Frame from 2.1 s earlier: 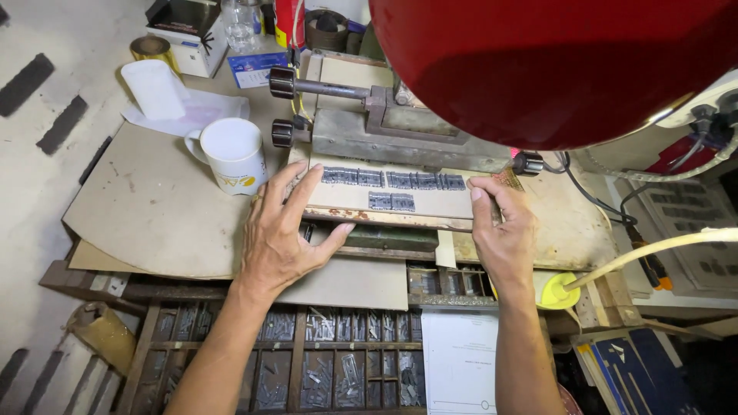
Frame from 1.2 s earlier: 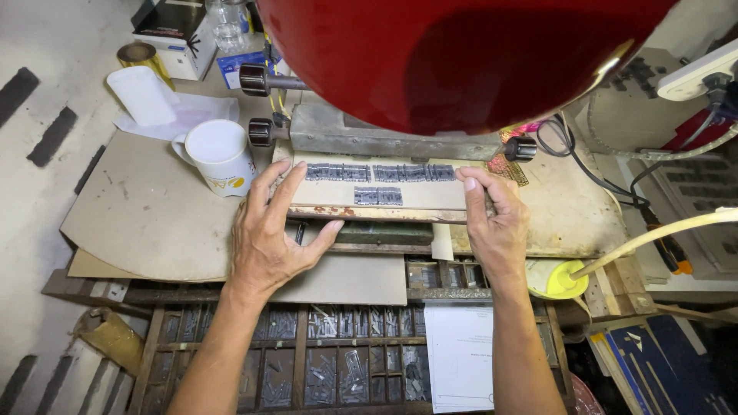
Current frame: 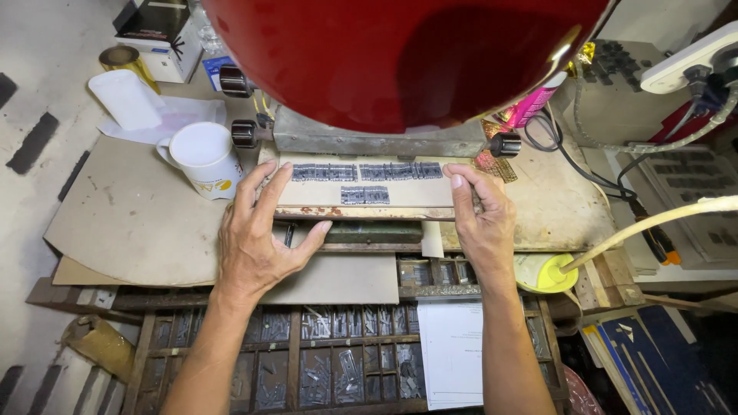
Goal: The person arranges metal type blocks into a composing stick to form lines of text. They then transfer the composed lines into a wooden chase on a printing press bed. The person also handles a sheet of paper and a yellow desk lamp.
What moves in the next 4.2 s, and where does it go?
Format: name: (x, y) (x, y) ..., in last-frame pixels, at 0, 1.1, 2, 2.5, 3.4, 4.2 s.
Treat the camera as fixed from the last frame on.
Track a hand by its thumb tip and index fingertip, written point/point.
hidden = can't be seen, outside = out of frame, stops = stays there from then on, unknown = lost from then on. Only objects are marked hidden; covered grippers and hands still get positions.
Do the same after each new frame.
beige cardboard sheet: (343, 280) (343, 280) (343, 280) (324, 277) outside outside
left hand: (327, 226)/(291, 165) (321, 234)/(289, 170) (323, 240)/(290, 174) (281, 319)/(295, 301) (269, 393)/(284, 382) outside
right hand: (455, 178)/(445, 165) (445, 184)/(431, 172) (428, 199)/(424, 177) (390, 288)/(380, 298) outside outside

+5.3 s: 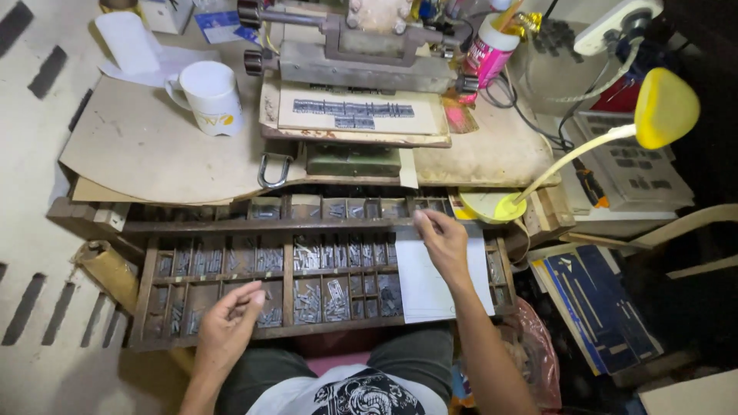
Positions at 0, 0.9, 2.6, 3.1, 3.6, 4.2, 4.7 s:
yellow gooseneck desk lamp: (494, 205) (497, 205) (497, 204) (497, 204) (497, 204) (497, 204) (511, 271)
wooden type case drawer: (306, 212) (306, 212) (334, 210) (359, 217) (322, 252) (311, 272) (299, 276)
left hand: (262, 300)/(264, 287) (447, 234)/(442, 218) (245, 253)/(234, 243) unknown
right hand: (417, 215)/(412, 217) (517, 199)/(530, 195) (472, 213)/(463, 214) (473, 211)/(463, 224) (488, 278)/(481, 282) (588, 297)/(603, 290) (548, 290)/(544, 282)

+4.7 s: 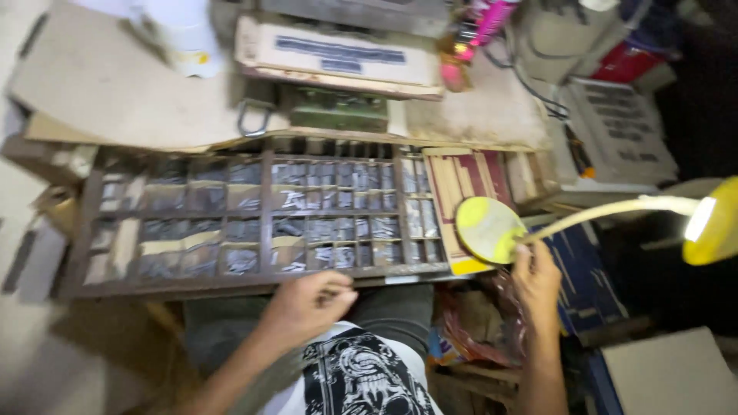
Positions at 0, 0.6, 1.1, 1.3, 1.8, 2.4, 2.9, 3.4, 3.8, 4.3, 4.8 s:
yellow gooseneck desk lamp: (490, 231) (486, 210) (485, 211) (486, 211) (482, 208) (493, 208) stops
small bunch of metal type pieces: (351, 67) (351, 67) (351, 67) (351, 67) (351, 67) (354, 73) (354, 72) (358, 75) (360, 73) (369, 77) (335, 219)
left hand: (351, 299)/(353, 284) (469, 273)/(456, 249) (487, 248)/(484, 202) (488, 245)/(483, 204) (473, 244)/(474, 202) (268, 258)/(263, 242) (272, 255)/(268, 243) (271, 255)/(268, 243) (271, 255)/(269, 242) (315, 180)/(315, 156) (317, 221)/(330, 202)
right hand: (524, 247)/(521, 240) (539, 205)/(542, 201) (635, 192)/outside (618, 159)/(683, 113) (509, 159)/(514, 150) (348, 79)/(346, 54) (341, 77)/(344, 59) (348, 78)/(347, 62) (349, 78)/(351, 59) (358, 88)/(363, 57) (331, 225)/(335, 192)

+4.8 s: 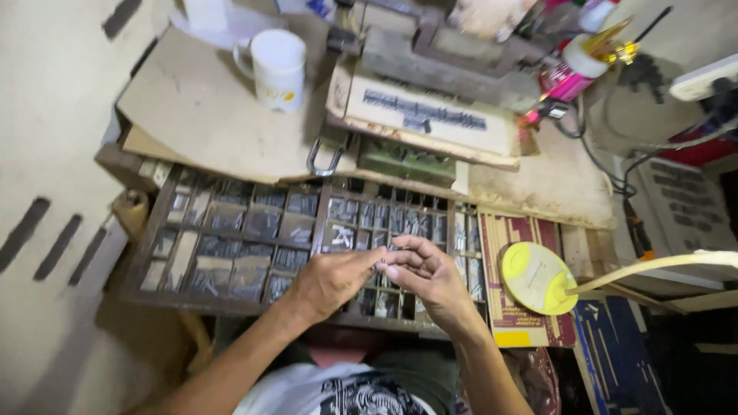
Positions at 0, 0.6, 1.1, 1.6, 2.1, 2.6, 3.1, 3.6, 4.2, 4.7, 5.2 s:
small bunch of metal type pieces: (384, 261) (365, 297) (367, 305) (349, 313) (279, 315) (235, 334) (249, 325) (271, 324) (330, 294) (340, 303) (336, 305)
left hand: (371, 264)/(388, 248) (368, 295)/(379, 281) (364, 307)/(375, 289) (351, 318)/(363, 299) (283, 320)/(291, 301) (241, 332)/(253, 320) (250, 327)/(262, 309) (273, 327)/(284, 307) (333, 304)/(347, 280) (337, 310)/(354, 293) (336, 313)/(350, 296)
right hand: (386, 272)/(393, 237) (371, 304)/(372, 291) (363, 309)/(366, 297) (355, 312)/(353, 307) (280, 283)/(275, 282) (170, 259)/(165, 245) (260, 279)/(258, 242) (306, 298)/(302, 294) (394, 249)/(392, 239) (337, 311)/(336, 295) (334, 308)/(332, 298)

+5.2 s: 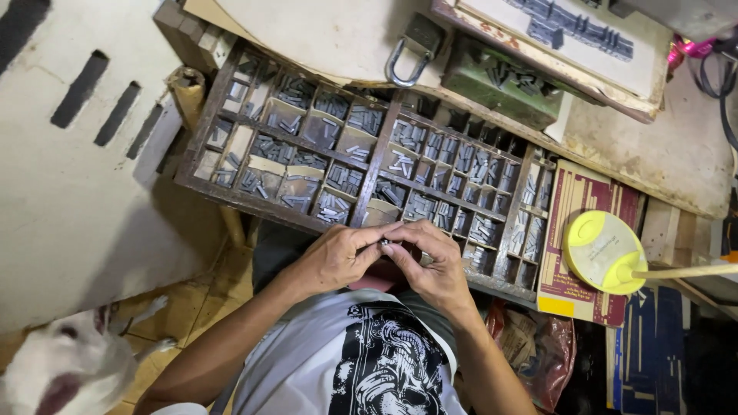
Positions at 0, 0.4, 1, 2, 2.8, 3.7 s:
small bunch of metal type pieces: (384, 242) (350, 257) (313, 258) (287, 221) hidden hidden
left hand: (384, 251)/(400, 236) (351, 267)/(364, 250) (314, 260)/(328, 252) (285, 229)/(296, 202) (225, 191)/(209, 171) (194, 156)/(188, 153)
right hand: (383, 245)/(384, 235) (344, 208)/(343, 202) (259, 196)/(257, 162) (285, 188)/(276, 188) (250, 156)/(247, 150) (651, 319)/(614, 290)

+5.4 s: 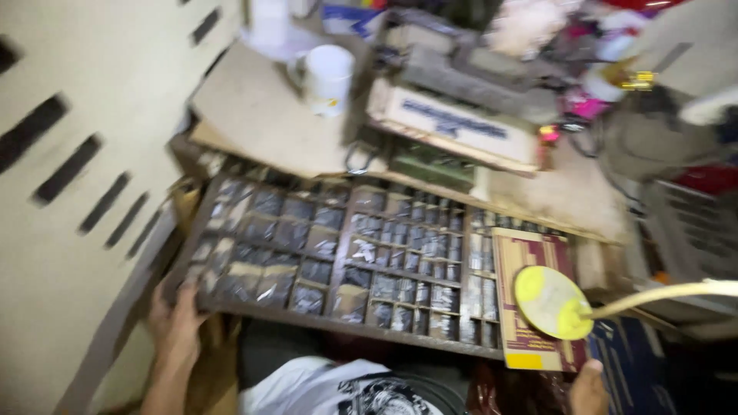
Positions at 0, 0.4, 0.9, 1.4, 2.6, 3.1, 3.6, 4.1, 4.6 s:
press bed board with lines of type: (452, 127) (452, 127) (452, 127) (452, 127) (451, 121) (437, 123) (446, 121) stops
left hand: (190, 280)/(177, 271) (231, 263)/(225, 246) (253, 261)/(258, 249) (254, 260)/(258, 252) (397, 130)/(386, 95) (387, 129)/(371, 98) outside/(399, 12) outside/(394, 29) outside/(395, 28)
right hand: (602, 360)/(589, 379) (532, 291)/(530, 284) (459, 133)/(459, 137) (497, 132)/(492, 138) (521, 135)/(519, 129) (512, 137)/(512, 132) (595, 85)/(592, 81) (589, 74)/(575, 76) (583, 71)/(568, 84)

